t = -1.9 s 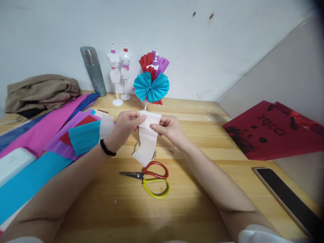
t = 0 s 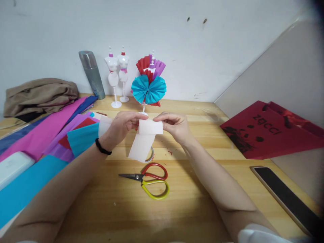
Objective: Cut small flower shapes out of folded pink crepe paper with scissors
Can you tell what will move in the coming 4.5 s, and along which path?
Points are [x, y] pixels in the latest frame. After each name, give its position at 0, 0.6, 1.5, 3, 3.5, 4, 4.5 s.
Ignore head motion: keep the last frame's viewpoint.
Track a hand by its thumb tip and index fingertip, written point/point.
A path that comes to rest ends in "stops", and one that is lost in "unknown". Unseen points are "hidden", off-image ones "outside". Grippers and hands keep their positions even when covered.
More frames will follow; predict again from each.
pale pink crepe paper strip: [145, 137] [145, 137] [143, 134] [146, 131] [146, 132] [145, 132] [144, 125]
left hand: [140, 114]/[146, 118] [147, 120]/[147, 115] [147, 124]/[146, 128] [145, 128]/[148, 123] [145, 127]/[145, 129] [145, 127]/[144, 128] [148, 122]/[142, 122]
right hand: [155, 124]/[155, 122] [157, 119]/[150, 119] [151, 122]/[152, 124] [148, 124]/[153, 129] [150, 122]/[154, 128] [150, 123]/[155, 127] [155, 116]/[153, 125]

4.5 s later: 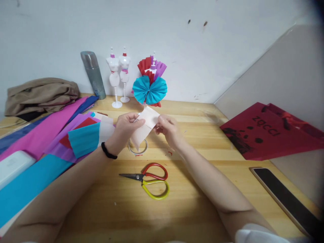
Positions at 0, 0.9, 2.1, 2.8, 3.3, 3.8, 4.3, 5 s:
pale pink crepe paper strip: [145, 126] [150, 123] [150, 129] [149, 126] [149, 124] [152, 120] stops
right hand: [156, 116]/[154, 125] [152, 121]/[152, 121] [157, 123]/[154, 121] [153, 120]/[155, 123] [155, 118]/[157, 122] [158, 116]/[160, 121] stops

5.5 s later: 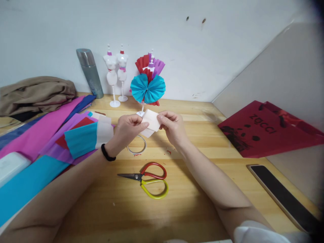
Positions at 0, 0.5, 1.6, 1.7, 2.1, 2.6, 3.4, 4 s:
pale pink crepe paper strip: [151, 122] [151, 123] [150, 125] [150, 124] [150, 125] [149, 125] [146, 121] [143, 127]
left hand: [149, 124]/[145, 129] [149, 123]/[144, 129] [151, 124]/[143, 124] [150, 124]/[144, 119] [153, 123]/[149, 123] [149, 123]/[147, 125] [147, 119]/[146, 118] [140, 107]/[146, 121]
right hand: [156, 116]/[157, 119] [156, 116]/[158, 119] [156, 116]/[157, 120] [155, 116]/[157, 119] [156, 115]/[157, 120] [156, 114]/[157, 122] [151, 121]/[153, 121] [154, 124]/[147, 125]

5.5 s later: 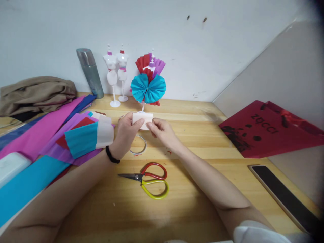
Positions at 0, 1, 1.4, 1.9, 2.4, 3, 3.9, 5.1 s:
pale pink crepe paper strip: [143, 120] [146, 119] [148, 121] [147, 121] [147, 125] [146, 124] [148, 129] [148, 128]
right hand: [148, 122]/[154, 131] [149, 123]/[150, 118] [150, 121]/[153, 125] [149, 120]/[153, 126] [147, 123]/[151, 127] [148, 122]/[149, 124] [151, 127]/[152, 126] [146, 127]/[151, 127]

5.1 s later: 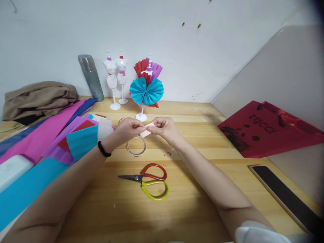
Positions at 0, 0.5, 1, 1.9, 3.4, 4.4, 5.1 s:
pale pink crepe paper strip: [147, 130] [146, 128] [150, 123] [146, 125] [146, 125] [146, 122] [146, 121]
left hand: [145, 127]/[142, 132] [149, 129]/[143, 135] [145, 119]/[145, 127] [149, 125]/[145, 129] [147, 125]/[142, 128] [146, 123]/[137, 127] [145, 123]/[143, 119]
right hand: [145, 129]/[149, 129] [153, 125]/[149, 118] [151, 119]/[154, 126] [149, 122]/[151, 127] [146, 125]/[150, 128] [151, 121]/[154, 117] [151, 121]/[149, 119]

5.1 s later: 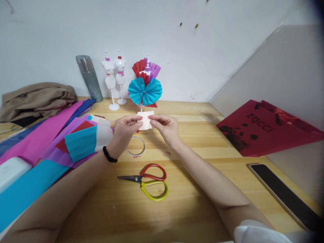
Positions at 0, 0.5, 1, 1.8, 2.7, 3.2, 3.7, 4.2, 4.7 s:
pale pink crepe paper strip: [145, 121] [147, 117] [142, 123] [144, 124] [145, 131] [145, 124] [144, 122] [146, 121] [147, 124]
left hand: [144, 123]/[142, 119] [136, 117]/[139, 117] [147, 125]/[146, 118] [147, 124]/[146, 127] [145, 129]/[142, 136] [144, 120]/[141, 132] [147, 124]/[145, 128] [147, 124]/[145, 127] [145, 123]/[145, 131]
right hand: [150, 121]/[148, 119] [154, 117]/[152, 115] [149, 122]/[146, 122] [148, 124]/[145, 123] [143, 129]/[145, 127] [148, 121]/[151, 125] [146, 131]/[145, 117] [146, 125]/[149, 125] [145, 127]/[151, 127]

